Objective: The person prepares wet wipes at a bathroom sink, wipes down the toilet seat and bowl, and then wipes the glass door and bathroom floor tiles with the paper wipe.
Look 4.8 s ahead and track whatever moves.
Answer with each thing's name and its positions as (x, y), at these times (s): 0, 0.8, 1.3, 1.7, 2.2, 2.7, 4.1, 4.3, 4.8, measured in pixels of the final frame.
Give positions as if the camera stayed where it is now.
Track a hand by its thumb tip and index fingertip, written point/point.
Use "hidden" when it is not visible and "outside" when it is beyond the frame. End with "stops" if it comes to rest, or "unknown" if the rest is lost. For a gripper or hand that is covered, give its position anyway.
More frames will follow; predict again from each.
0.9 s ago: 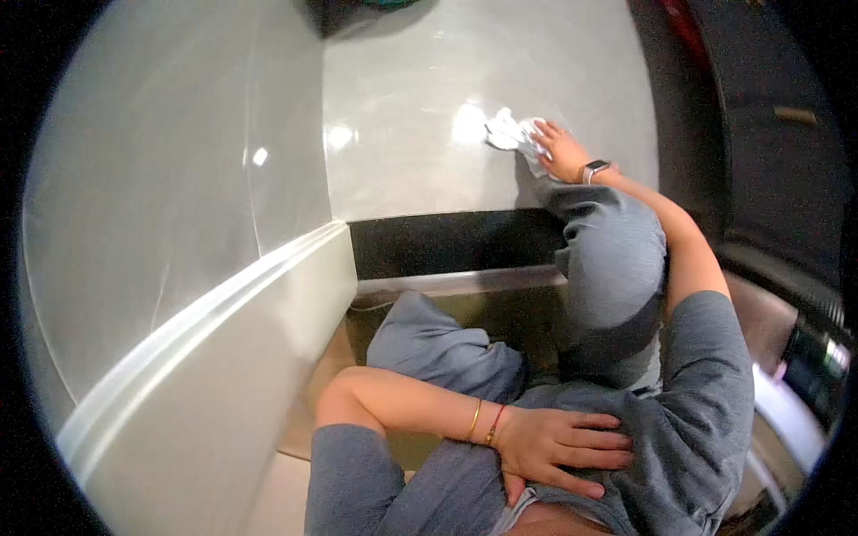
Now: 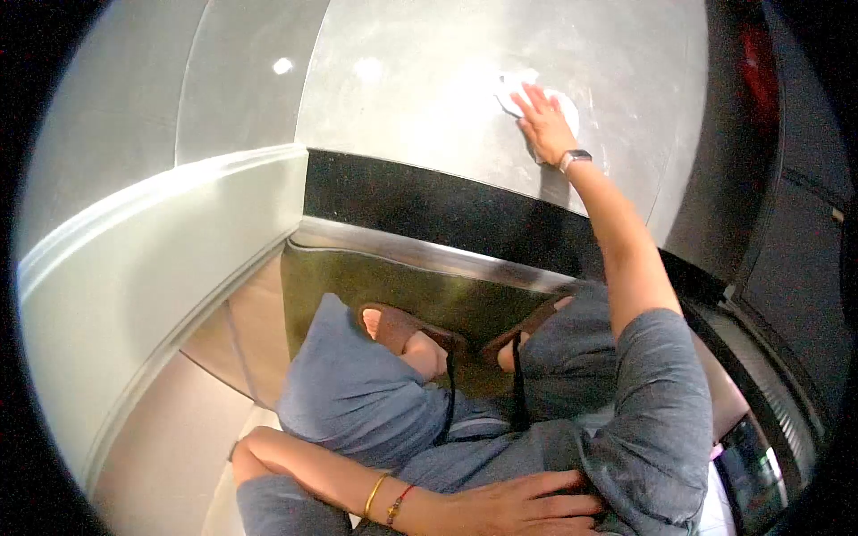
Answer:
white paper wipe: (535, 105) (464, 71) (519, 134) (560, 129) (359, 193) (566, 243) (647, 270) (648, 265) (460, 195)
left hand: outside/(578, 535) outside/(550, 517) outside outside outside outside (529, 513)/(560, 496) (538, 510)/(574, 486) unknown
right hand: (526, 118)/(522, 91) (432, 78)/(436, 54) (504, 146)/(507, 123) (534, 117)/(560, 108) (360, 214)/(338, 193) (554, 224)/(580, 226) (644, 259)/(660, 269) (650, 242)/(657, 255) (455, 215)/(446, 192)

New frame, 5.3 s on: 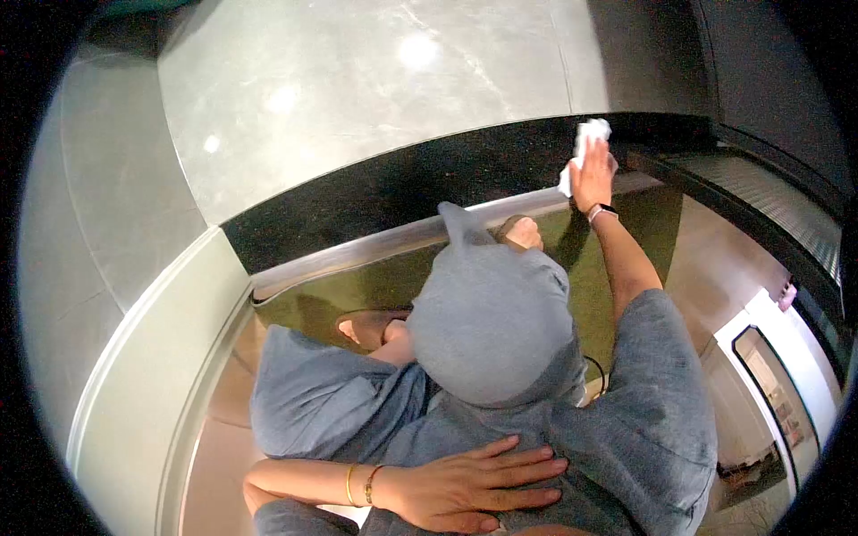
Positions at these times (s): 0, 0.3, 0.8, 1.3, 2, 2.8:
white paper wipe: (587, 154) (573, 168) (382, 133) (151, 357) (262, 376) (243, 358)
left hand: (495, 525)/(547, 492) (486, 531)/(544, 495) (459, 502)/(503, 451) (113, 386)/(118, 311) (158, 365)/(152, 347) (172, 376)/(163, 371)
right hand: (571, 158)/(587, 133) (562, 148)/(590, 154) (421, 87)/(362, 105) unknown

